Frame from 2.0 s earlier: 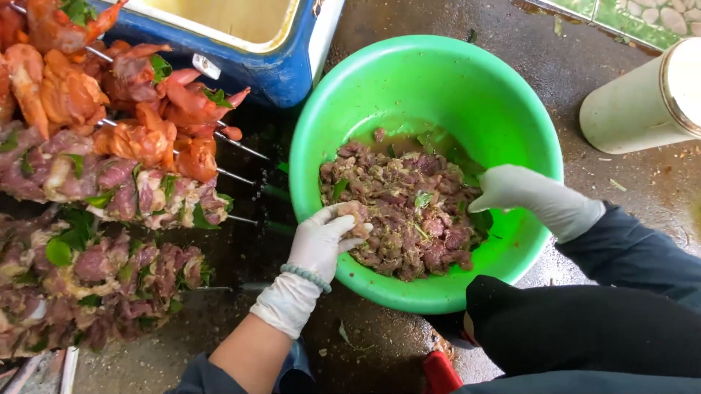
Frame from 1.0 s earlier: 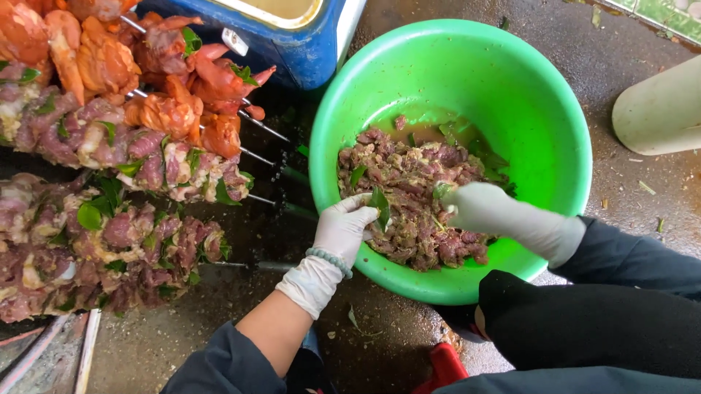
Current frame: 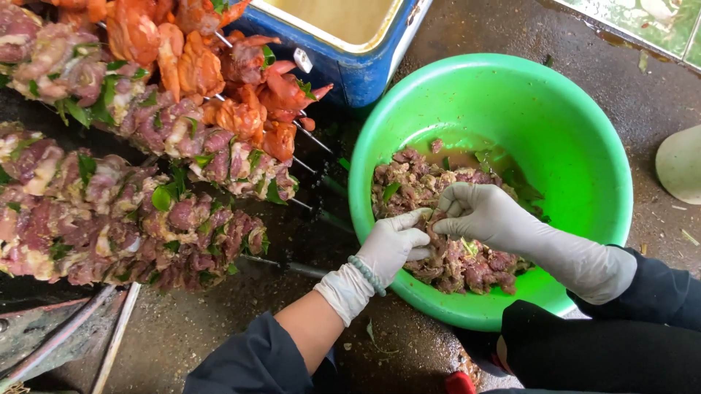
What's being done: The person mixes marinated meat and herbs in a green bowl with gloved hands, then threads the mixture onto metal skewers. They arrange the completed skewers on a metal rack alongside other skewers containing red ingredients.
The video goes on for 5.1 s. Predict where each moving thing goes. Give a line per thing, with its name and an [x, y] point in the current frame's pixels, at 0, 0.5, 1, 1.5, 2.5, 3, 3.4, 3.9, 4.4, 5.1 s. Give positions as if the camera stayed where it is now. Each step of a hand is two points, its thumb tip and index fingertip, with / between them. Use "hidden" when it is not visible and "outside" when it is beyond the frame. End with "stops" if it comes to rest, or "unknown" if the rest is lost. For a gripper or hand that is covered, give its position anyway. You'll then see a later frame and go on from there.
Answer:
marinated meat piece: [428, 224] [363, 213] outside outside outside hidden hidden hidden hidden hidden
marinated meat slice: hidden hidden hidden hidden hidden hidden hidden [468, 237] [422, 250] [419, 234]
left hand: [438, 235]/[432, 208] [374, 222]/[373, 200] outside outside [65, 224]/[4, 187] [257, 199]/[251, 175] [333, 205]/[339, 186] [375, 228]/[379, 206] [427, 263]/[425, 243] [410, 238]/[407, 217]
right hand: [432, 232]/[441, 215] [423, 207]/[416, 202] unknown

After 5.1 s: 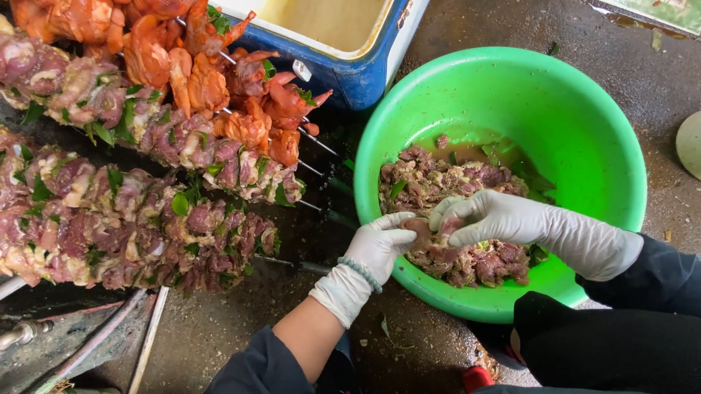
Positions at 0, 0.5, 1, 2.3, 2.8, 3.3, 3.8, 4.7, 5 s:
marinated meat slice: [427, 231] [435, 223] [424, 207] [404, 204] [405, 210] [400, 208] [414, 223] [408, 239] [413, 244]
left hand: [420, 235]/[416, 214] [440, 236]/[437, 222] [435, 221]/[417, 197] [426, 211]/[413, 195] [411, 209]/[405, 200] [410, 211]/[399, 199] [428, 234]/[428, 211] [415, 245]/[406, 229] [418, 253]/[411, 236]
right hand: [442, 238]/[434, 235] [428, 236]/[421, 226] [418, 214]/[412, 208] [441, 217]/[403, 199] [444, 217]/[414, 182] [424, 226]/[420, 217] [418, 229]/[419, 218] [540, 183]/[532, 180] [539, 195]/[536, 193]

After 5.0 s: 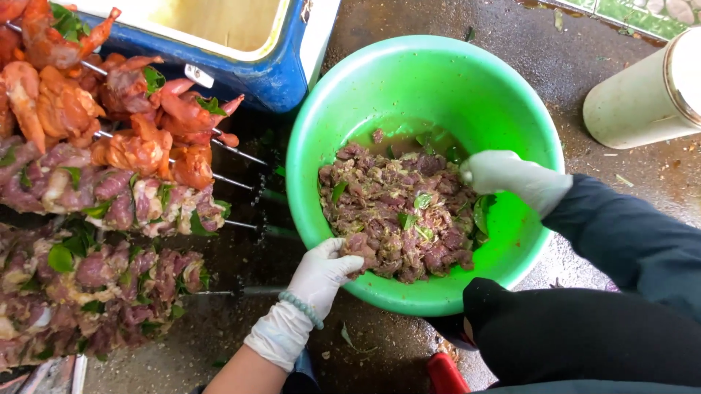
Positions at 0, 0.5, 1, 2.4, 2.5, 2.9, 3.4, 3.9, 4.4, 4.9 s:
marinated meat slice: [357, 251] [355, 248] [353, 248] [336, 228] [335, 230] [194, 281] outside hidden hidden hidden
sprig of green leaves: [481, 213] [459, 208] [368, 246] [348, 251] [351, 253] [329, 241] outside hidden hidden hidden
metal skewer of marinated meat and leaves: [68, 274] [68, 274] [68, 274] [68, 274] [68, 274] [68, 274] [68, 274] outside outside hidden
left hand: [364, 261]/[355, 242] [359, 254]/[353, 234] [358, 234]/[358, 227] [344, 237]/[343, 224] [345, 234]/[343, 226] [334, 241]/[322, 222] outside unknown
right hand: [472, 180]/[469, 178] [457, 196]/[450, 189] [369, 242]/[361, 232] [345, 240]/[343, 232] [345, 239]/[342, 232] [351, 202]/[346, 194] outside outside unknown

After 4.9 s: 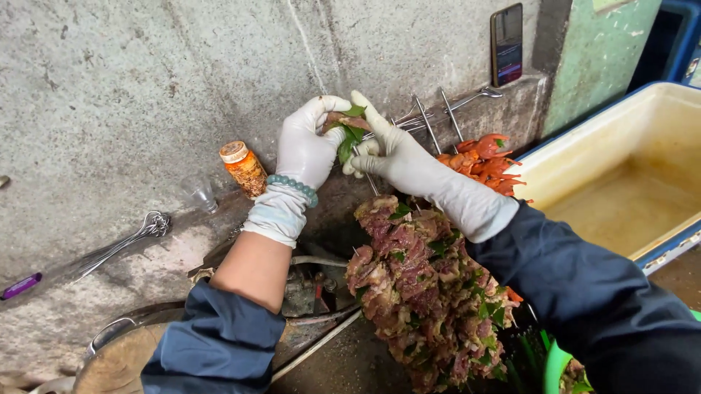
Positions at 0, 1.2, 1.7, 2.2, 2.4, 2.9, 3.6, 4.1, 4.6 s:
marinated meat slice: [344, 119] [374, 186] hidden hidden hidden hidden hidden [358, 185] [358, 185]
small fatty meat piece: hidden hidden hidden hidden hidden outside outside [481, 291] [343, 223]
sprig of green leaves: [350, 131] [366, 188] hidden hidden hidden hidden hidden [356, 180] [356, 180]
metal skewer of marinated meat and leaves: [422, 274] [401, 261] [393, 249] stops
left hand: [344, 126]/[349, 101] [352, 195]/[381, 178] unknown
right hand: [351, 170]/[356, 98] [607, 223]/[590, 196] outside outside outside outside outside [569, 372]/[563, 365] [395, 174]/[394, 171]

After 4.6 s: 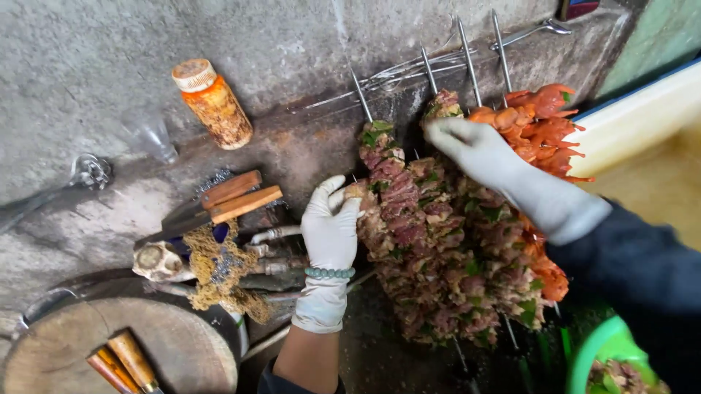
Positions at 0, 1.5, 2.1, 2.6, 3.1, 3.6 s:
small fatty meat piece: [355, 194] [338, 127] [325, 58] [334, 63] [382, 121] [386, 127]
metal skewer of marinated meat and leaves: [411, 224] [411, 224] [407, 239] [409, 237] [417, 230] [417, 230]
left hand: [359, 196]/[345, 178] [340, 128]/[334, 119] [324, 67]/[325, 54] [330, 67]/[341, 63] [372, 124]/[383, 112] [376, 127]/[386, 120]
right hand: [431, 134]/[427, 130] [383, 117]/[377, 109] [354, 128]/[347, 126] [353, 120]/[355, 128] [402, 117]/[391, 111] [431, 126]/[418, 115]

